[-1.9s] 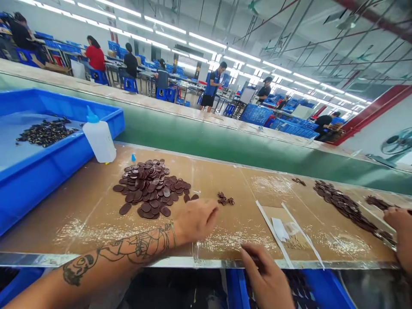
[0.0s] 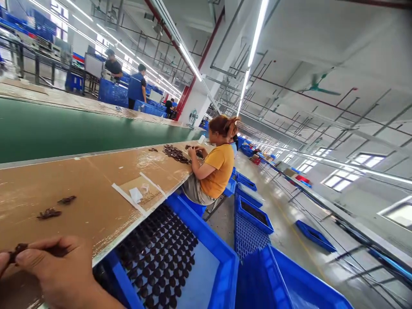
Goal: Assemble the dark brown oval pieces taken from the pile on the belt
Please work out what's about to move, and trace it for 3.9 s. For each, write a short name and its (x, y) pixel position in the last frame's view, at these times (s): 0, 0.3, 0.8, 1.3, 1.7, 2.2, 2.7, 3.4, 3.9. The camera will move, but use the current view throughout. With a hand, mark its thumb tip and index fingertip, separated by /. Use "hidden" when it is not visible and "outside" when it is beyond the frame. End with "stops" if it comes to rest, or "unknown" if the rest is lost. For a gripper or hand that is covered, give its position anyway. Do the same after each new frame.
small dark brown legged plastic body: (19, 251) (19, 257) (137, 201) (155, 186) stops
right hand: outside/(23, 253) (8, 264)/(17, 267) (132, 197)/(138, 204) (151, 181)/(155, 184) (149, 182)/(153, 185) (146, 183)/(150, 185) (146, 183)/(150, 185) (145, 184)/(150, 186) (148, 184)/(154, 187)

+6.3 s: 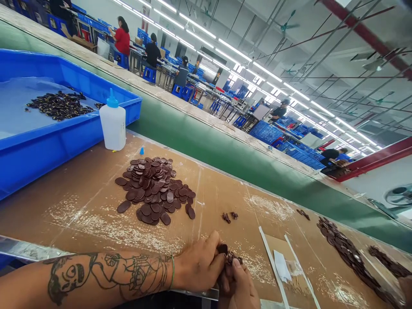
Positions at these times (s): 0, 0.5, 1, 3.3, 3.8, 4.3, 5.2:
small dark brown legged plastic body: (234, 258) (228, 253) (228, 251) (231, 259) stops
dark brown oval piece: (222, 249) (221, 246) (221, 246) (224, 258) stops
left hand: (224, 255)/(218, 254) (222, 252)/(217, 251) (220, 252)/(216, 251) (226, 272)/(221, 264) (226, 274)/(223, 267) (228, 272)/(231, 261) (231, 272)/(229, 261)
right hand: (234, 257)/(231, 271) (226, 253)/(225, 257) (228, 250)/(226, 261) unknown

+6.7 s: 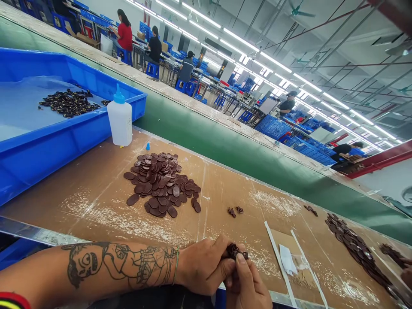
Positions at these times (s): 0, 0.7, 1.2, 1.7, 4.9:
left hand: (236, 266)/(240, 250) (237, 264)/(239, 250) (237, 260)/(240, 249) (237, 265)/(239, 248) (222, 238)/(228, 249)

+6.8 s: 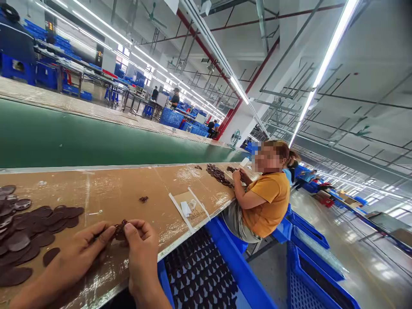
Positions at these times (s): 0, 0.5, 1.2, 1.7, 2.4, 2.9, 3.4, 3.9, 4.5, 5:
small dark brown legged plastic body: (121, 229) (128, 236) (199, 202) (195, 201) (194, 201) (193, 200) (194, 200) (193, 201) (194, 201) (193, 207)
left hand: (116, 229)/(110, 243) (127, 238)/(119, 257) (132, 236)/(117, 257) (132, 237)/(117, 259) (131, 238)/(119, 259) (132, 238)/(120, 258) (131, 239)/(120, 258) (130, 240)/(120, 259) (130, 240)/(120, 259) (124, 242)/(135, 242)
right hand: (125, 224)/(127, 225) (128, 236)/(128, 245) (199, 196)/(204, 202) (195, 197)/(201, 202) (195, 197)/(201, 203) (194, 196)/(201, 203) (193, 197)/(201, 203) (193, 197)/(201, 203) (193, 198)/(201, 204) (196, 204)/(202, 216)

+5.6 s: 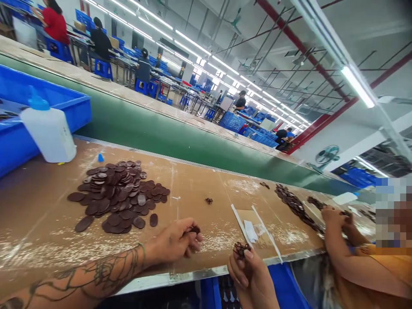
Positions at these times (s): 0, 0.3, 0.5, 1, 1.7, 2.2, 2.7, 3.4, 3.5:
small dark brown legged plastic body: (241, 250) (210, 238) (213, 240) (207, 235) (209, 233) (196, 223) (193, 221) stops
dark brown oval piece: (194, 229) (194, 224) (196, 225) (191, 216) (191, 218) (191, 217) (190, 218) stops
left hand: (202, 234)/(199, 236) (199, 224)/(202, 227) (197, 227)/(203, 220) (200, 215)/(190, 218) (199, 215)/(190, 218) (195, 217)/(189, 222) (191, 221)/(187, 224) (190, 223)/(188, 222) (189, 224)/(187, 222)
right hand: (243, 245)/(241, 260) (211, 235)/(207, 247) (214, 237)/(208, 253) (209, 235)/(206, 246) (211, 234)/(206, 245) (198, 223)/(194, 230) (194, 223)/(192, 223) (192, 221)/(189, 225) (191, 222)/(188, 229)

